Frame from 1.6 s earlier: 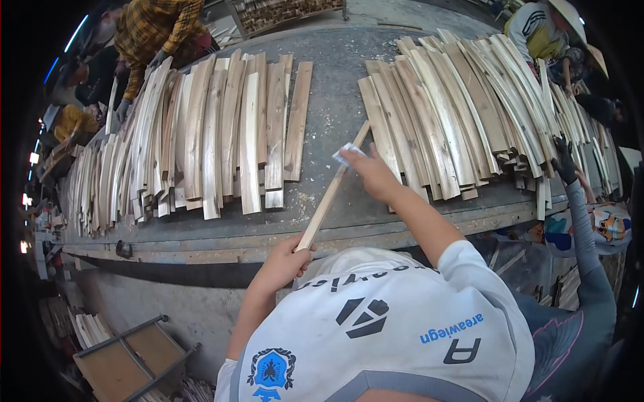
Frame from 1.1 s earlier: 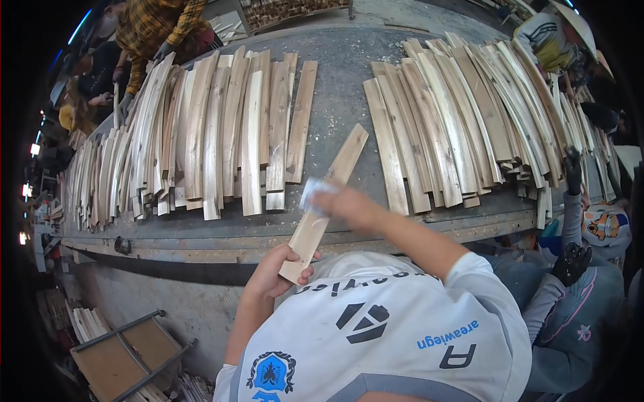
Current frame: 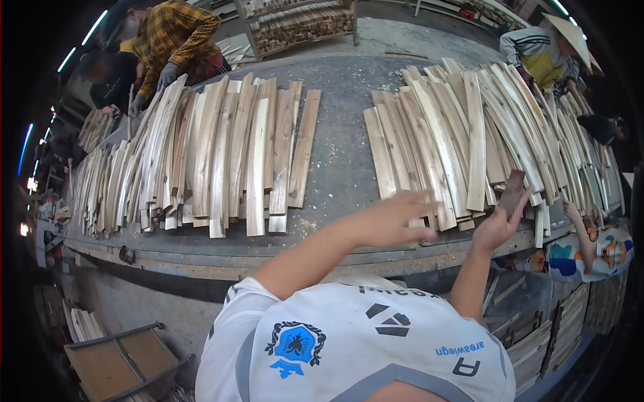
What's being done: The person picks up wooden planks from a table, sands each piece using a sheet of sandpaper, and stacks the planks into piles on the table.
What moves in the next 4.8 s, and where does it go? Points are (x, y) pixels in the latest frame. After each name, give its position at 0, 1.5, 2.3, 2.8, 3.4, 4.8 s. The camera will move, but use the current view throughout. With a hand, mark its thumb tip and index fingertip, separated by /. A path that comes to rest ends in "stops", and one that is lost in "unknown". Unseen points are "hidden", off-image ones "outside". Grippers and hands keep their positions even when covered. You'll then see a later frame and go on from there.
sandpaper sheet: (512, 191) (515, 200) (445, 176) (337, 227) (448, 190) (507, 206)
tan wooden plank: (282, 151) (282, 151) (278, 181) (336, 227) (390, 162) (496, 106)
left hand: (427, 232)/(428, 198) (381, 205)/(379, 184) (280, 230)/(281, 225) (299, 274)/(322, 273) (369, 220)/(378, 208) (281, 177)/(260, 162)
right hand: (500, 206)/(529, 186) (503, 215)/(528, 195) (441, 192)/(451, 157) (349, 239)/(330, 234) (450, 209)/(457, 174) (503, 226)/(521, 200)

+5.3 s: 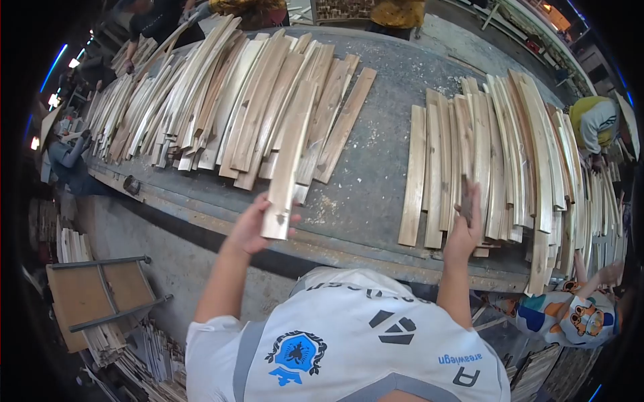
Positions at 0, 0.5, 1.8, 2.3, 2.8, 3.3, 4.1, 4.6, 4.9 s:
sandpaper sheet: (467, 199) (337, 204) (321, 185) (411, 159) (391, 196) (337, 231) (385, 198) (354, 217) (346, 224)
pale knotted wooden plank: (289, 161) (340, 206) (317, 199) (376, 147) (356, 210) (348, 231) (325, 244) stops
left hand: (272, 199)/(284, 189) (299, 221)/(321, 231) (251, 205)/(281, 220) (317, 237)/(306, 197) (306, 265)/(305, 238) (301, 274)/(303, 270) (272, 277)/(276, 279) (279, 285)/(285, 280) (270, 278)/(287, 278)
right hand: (459, 217)/(478, 182) (350, 220)/(333, 207) (333, 197)/(314, 177) (430, 162)/(425, 146) (387, 214)/(381, 201) (347, 249)/(336, 233) (380, 212)/(380, 195) (364, 229)/(356, 215) (361, 237)/(354, 218)

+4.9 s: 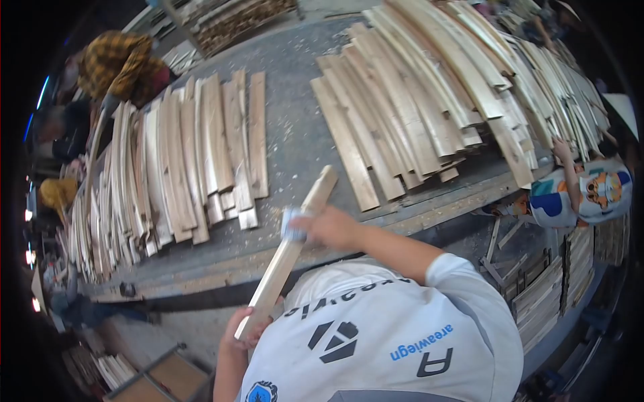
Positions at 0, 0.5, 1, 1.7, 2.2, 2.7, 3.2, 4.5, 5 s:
sandpaper sheet: (294, 224) (482, 187) (532, 191) (466, 119) (484, 140) (464, 143) (481, 154) (474, 165) (459, 166)
pale knotted wooden plank: (287, 252) (400, 65) (478, 56) (357, 84) (290, 85) (333, 84) stops
left hand: (251, 306)/(273, 298) (393, 129)/(383, 123) (522, 90)/(508, 86) (369, 119)/(346, 115) (320, 110)/(285, 113) (357, 125)/(326, 100) (292, 113)/(301, 102) (556, 348)/(559, 342) (553, 341)/(564, 325)
right hand: (313, 227)/(298, 214) (484, 209)/(495, 174) (537, 208)/(541, 187) (486, 149)/(475, 117) (494, 151)/(489, 130) (478, 156)/(472, 132) (494, 163)/(489, 139) (494, 165)/(481, 141) (478, 165)/(463, 142)

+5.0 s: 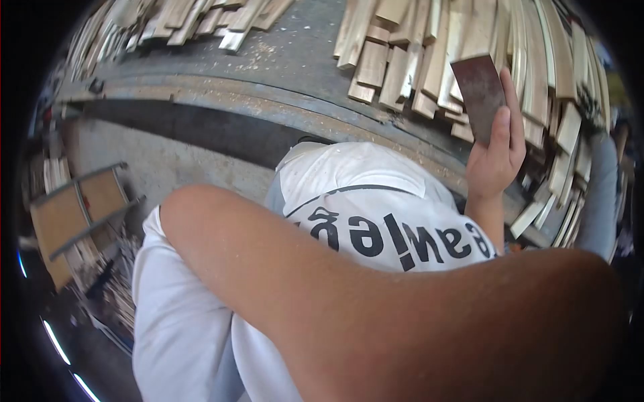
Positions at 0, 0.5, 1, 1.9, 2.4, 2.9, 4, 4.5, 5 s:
sandpaper sheet: (480, 95) (477, 77) (439, 37) (339, 0) outside outside (259, 17) (241, 50) (306, 14)
brown wooden plank: outside outside outside outside outside outside (228, 23) (243, 29) (255, 34)
right hand: (506, 112)/(503, 77) (496, 97)/(493, 66) (466, 48)/(458, 24) outside (372, 1)/outside (336, 10)/outside (248, 32)/(244, 33) (260, 63)/(237, 51) (309, 25)/(298, 17)

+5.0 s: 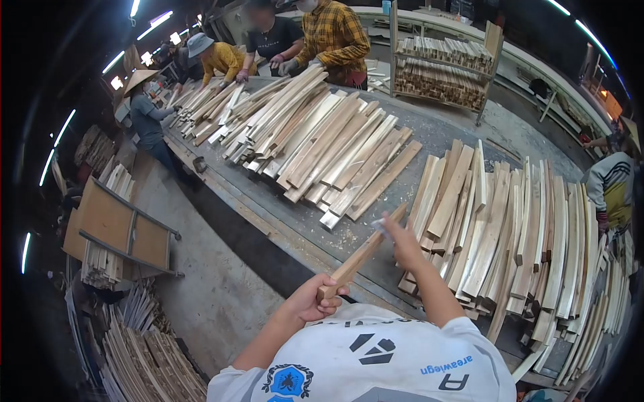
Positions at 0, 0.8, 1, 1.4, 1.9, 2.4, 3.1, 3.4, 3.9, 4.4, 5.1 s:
sandpaper sheet: (383, 228) (332, 263) (360, 231) (332, 237) (349, 220) (428, 243) (490, 304) (476, 285) (442, 248) (341, 230) (354, 207)
brown wooden plank: (363, 252) (347, 259) (350, 255) (336, 243) (322, 228) (409, 184) (491, 228) (491, 228) (491, 228) (491, 228) hidden
wooden plank with dark knots: (323, 141) (323, 141) (323, 141) (323, 141) (323, 141) (323, 141) (323, 141) (324, 143) (326, 165) (359, 220) (330, 228)
left hand: (331, 284)/(351, 282) (310, 283)/(340, 284) (313, 298)/(325, 281) (292, 275)/(308, 264) (278, 248)/(294, 255) (364, 220)/(378, 211) (406, 212)/(407, 200) (307, 179)/(312, 153) (307, 187)/(314, 188) (314, 199)/(336, 235) (279, 204)/(308, 240)
right hand: (383, 238)/(378, 228) (351, 275)/(330, 264) (368, 230)/(372, 218) (339, 252)/(323, 239) (351, 232)/(342, 219) (411, 265)/(448, 235) (477, 318)/(504, 300) (467, 298)/(492, 278) (431, 265)/(454, 238) (353, 247)/(336, 227) (342, 223)/(339, 214)

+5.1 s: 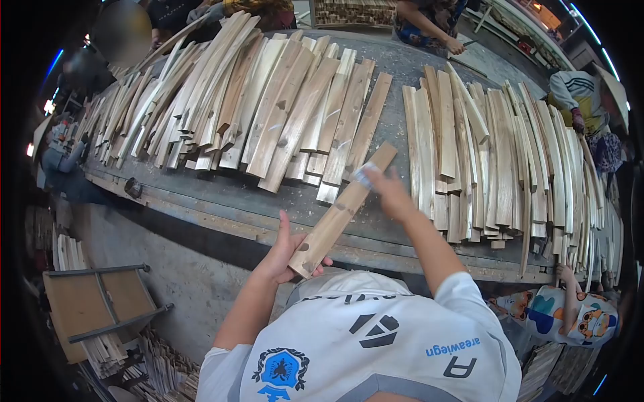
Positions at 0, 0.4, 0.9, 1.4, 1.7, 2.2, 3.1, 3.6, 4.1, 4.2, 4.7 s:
sandpaper sheet: (366, 175) (358, 185) (301, 254) (327, 233) (356, 204) (376, 185) (364, 210) (338, 217) (370, 205) (366, 208) (361, 202)
wooden plank with dark knots: (343, 209) (335, 212) (339, 196) (340, 197) (341, 203) (324, 145) (303, 256) (305, 253) (306, 253) (304, 255) (302, 260)
left hand: (277, 211)/(328, 237) (264, 214)/(319, 241) (264, 206)/(308, 236) (261, 210)/(315, 217) (303, 249)/(325, 223) (304, 216)/(306, 181) (264, 282)/(268, 289) (263, 281)/(271, 284) (268, 283)/(279, 271) (267, 284)/(281, 273) (269, 297)/(279, 276)
right hand: (359, 199)/(348, 188) (354, 188)/(346, 189) (314, 263)/(304, 240) (337, 236)/(326, 223) (353, 211)/(347, 197) (365, 192)/(380, 156) (367, 222)/(361, 206) (335, 230)/(334, 216) (374, 213)/(373, 205) (354, 228)/(351, 210) (355, 224)/(350, 209)

